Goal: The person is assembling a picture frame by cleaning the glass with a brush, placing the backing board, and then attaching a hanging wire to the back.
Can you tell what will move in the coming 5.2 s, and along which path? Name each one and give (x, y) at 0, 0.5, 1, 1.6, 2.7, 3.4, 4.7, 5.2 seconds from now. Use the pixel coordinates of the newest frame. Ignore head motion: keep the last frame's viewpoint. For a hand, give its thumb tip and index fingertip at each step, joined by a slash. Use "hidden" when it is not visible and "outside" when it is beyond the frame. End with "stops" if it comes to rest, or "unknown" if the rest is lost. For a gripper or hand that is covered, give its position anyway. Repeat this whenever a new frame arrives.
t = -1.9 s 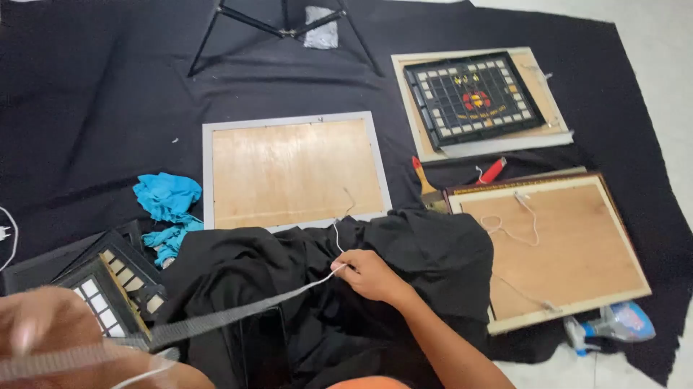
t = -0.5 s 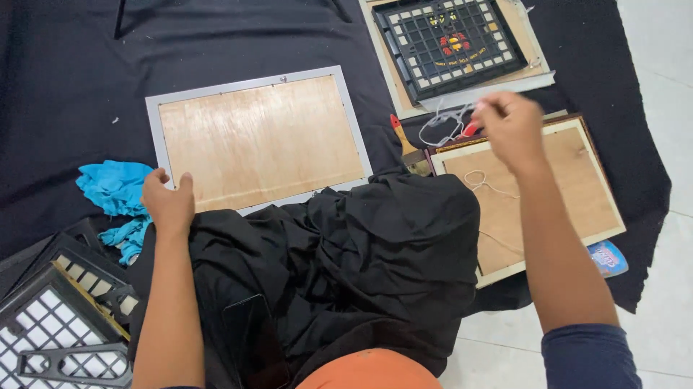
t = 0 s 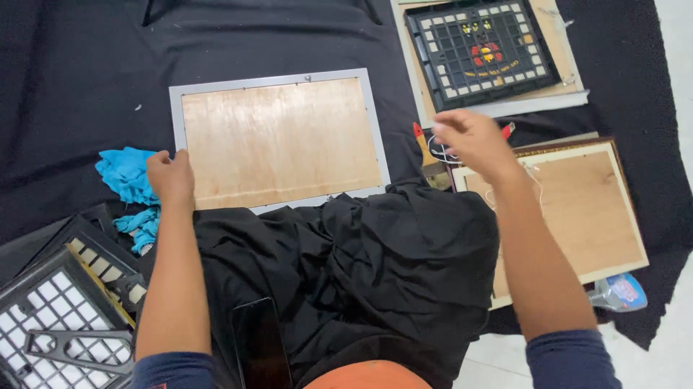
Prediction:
white picture frame with glass: (279, 142) (270, 128) (284, 113) stops
left hand: (183, 152)/(165, 154) (187, 152)/(168, 155) (182, 141)/(182, 140) (210, 138)/(191, 131) (190, 152)/(189, 155) (197, 155)/(206, 167) (260, 151)/(262, 145) (266, 151)/(266, 147)
right hand: (438, 128)/(436, 118) (373, 130)/(372, 123) (384, 124)/(389, 117) (377, 119)/(381, 108) (356, 149)/(357, 143) (362, 148)/(362, 144) (341, 156)/(338, 147) (319, 179)/(319, 172)

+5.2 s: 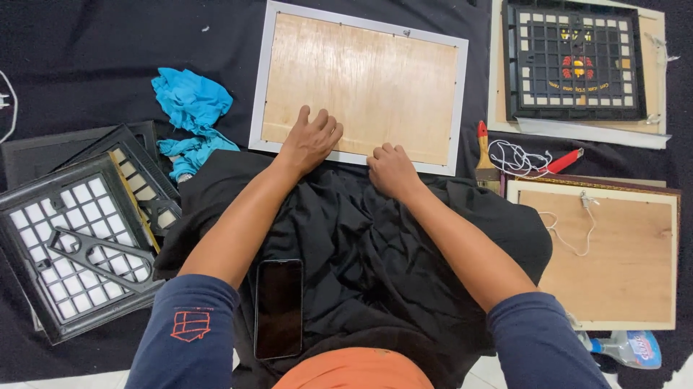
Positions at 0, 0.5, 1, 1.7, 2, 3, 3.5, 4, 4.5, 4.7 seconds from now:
plywood backing board: (360, 90) (360, 90) (360, 90) (360, 90) (360, 90) (360, 90) (360, 90) (366, 93) (373, 93) (376, 93)
left hand: (331, 130)/(332, 126) (332, 130)/(331, 127) (336, 134)/(338, 129) (358, 141)/(358, 136) (359, 143)/(359, 137) (356, 141)/(365, 134) (355, 136)/(368, 124) (354, 147)/(367, 122) (371, 142)/(371, 141) (371, 143)/(365, 147)
right hand: (373, 170)/(373, 163) (373, 168)/(373, 161) (374, 169)/(373, 167) (369, 172)/(370, 168) (366, 172)/(370, 165) (370, 174)/(368, 167) (373, 183)/(371, 168) (375, 186)/(371, 161) (373, 187)/(373, 168) (368, 180)/(373, 169)

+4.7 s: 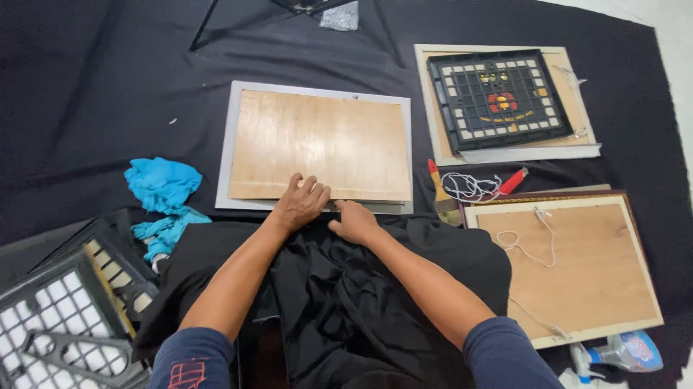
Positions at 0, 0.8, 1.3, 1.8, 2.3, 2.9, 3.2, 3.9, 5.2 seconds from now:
plywood backing board: (321, 145) (321, 139) (324, 145) (327, 140) (327, 139) (135, 98) (106, 115) (136, 133) (153, 137)
left hand: (324, 188)/(320, 192) (301, 180)/(299, 179) (286, 186)/(282, 169) (241, 201)/(225, 181) (227, 157)/(239, 171) (138, 172)/(149, 174) (124, 183)/(127, 200) (146, 191)/(147, 200) (284, 197)/(257, 174)
right hand: (333, 222)/(337, 211) (349, 187)/(343, 192) (351, 186)/(348, 191) (362, 182)/(361, 186) (366, 173)/(367, 176) (354, 179)/(362, 177) (366, 183)/(406, 180) (362, 192)/(407, 179) (358, 189)/(406, 172)

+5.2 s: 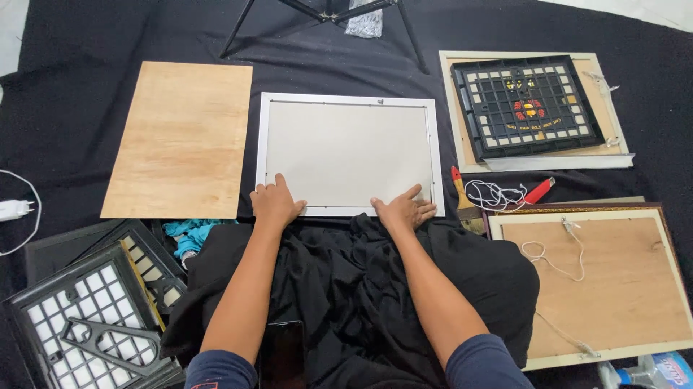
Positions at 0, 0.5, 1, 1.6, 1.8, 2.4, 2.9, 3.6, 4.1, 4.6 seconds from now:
off-white paper sheet: (349, 153) (354, 144) (353, 140) (350, 157) (356, 146) (219, 102) (176, 154) (184, 153) stops
paintbrush with red-tipped handle: (463, 198) (463, 198) (463, 198) (463, 198) (463, 198) (463, 198) (463, 198) (460, 196) (456, 189) (471, 144)
left hand: (303, 201)/(277, 178) (324, 211)/(291, 172) (290, 187)/(272, 160) (252, 164)/(265, 163) (268, 180)/(266, 160) (198, 169)/(201, 171) (180, 190)/(158, 222) (278, 182)/(262, 176) (272, 174)/(254, 169) (271, 178)/(256, 175)
right hand: (375, 196)/(423, 181) (402, 174)/(432, 184) (415, 167)/(414, 176) (418, 185)/(423, 190) (428, 184)/(434, 189) (418, 170)/(406, 172) (398, 189)/(396, 190) (451, 173)/(455, 178) (451, 173)/(465, 170) (469, 133)/(473, 140)

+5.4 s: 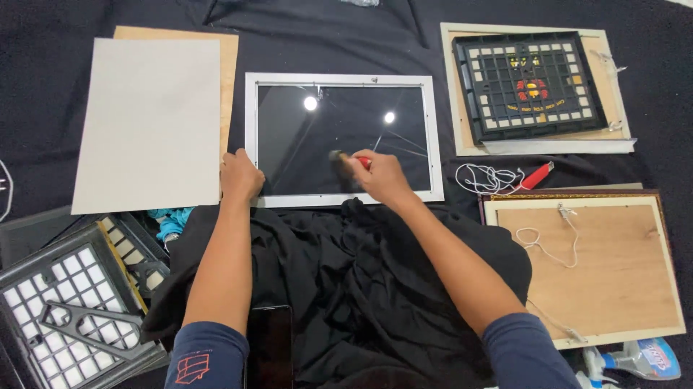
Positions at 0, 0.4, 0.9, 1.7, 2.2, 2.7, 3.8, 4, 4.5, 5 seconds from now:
white picture frame with glass: (342, 139) (343, 139) (336, 133) (327, 129) (324, 130) (326, 133) (332, 138) (330, 138) (334, 141) (338, 141)
paintbrush with red-tipped handle: (351, 163) (430, 138) (392, 110) (372, 107) (369, 104) (258, 105) (315, 93) (415, 88) (390, 130) (268, 178)
left hand: (255, 172)/(242, 158) (257, 171)/(241, 158) (254, 144)/(234, 133) (245, 132)/(234, 125) (240, 129)/(228, 121) (233, 129)/(226, 129) (254, 145)/(241, 142) stops
right hand: (355, 162)/(355, 162) (433, 125)/(437, 132) (392, 115)/(394, 115) (374, 108)/(374, 105) (369, 110)/(367, 105) (266, 100)/(277, 108) (329, 80)/(334, 82) (425, 75)/(429, 78) (402, 118)/(404, 119) (282, 177)/(281, 171)

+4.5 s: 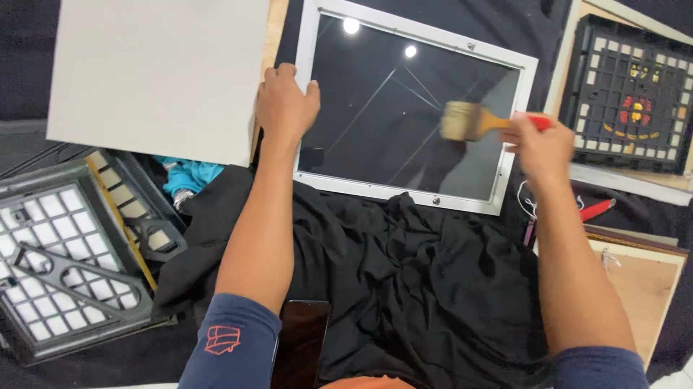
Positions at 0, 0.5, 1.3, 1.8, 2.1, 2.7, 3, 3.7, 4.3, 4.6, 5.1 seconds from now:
paintbrush with red-tipped handle: (489, 122) (335, 161) (342, 165) (350, 34) (454, 71) (528, 100) (514, 177) (405, 149) (358, 111) (398, 103) (469, 88)
left hand: (310, 84)/(293, 74) (310, 81)/(294, 71) (312, 79)/(296, 72) (314, 82)/(299, 73) (311, 83)/(296, 72) (313, 80)/(298, 71) (310, 77)/(293, 66) (302, 62)/(296, 66) (299, 59)/(299, 71) (298, 60)/(294, 69) (303, 67)/(293, 67)
right hand: (518, 118)/(517, 119) (359, 171)/(357, 159) (355, 158)/(357, 153) (367, 27)/(364, 28) (475, 68)/(474, 70) (544, 99)/(544, 99) (528, 169)/(536, 174) (422, 148)/(428, 146) (356, 124)/(362, 115) (420, 105)/(420, 107) (465, 90)/(469, 92)

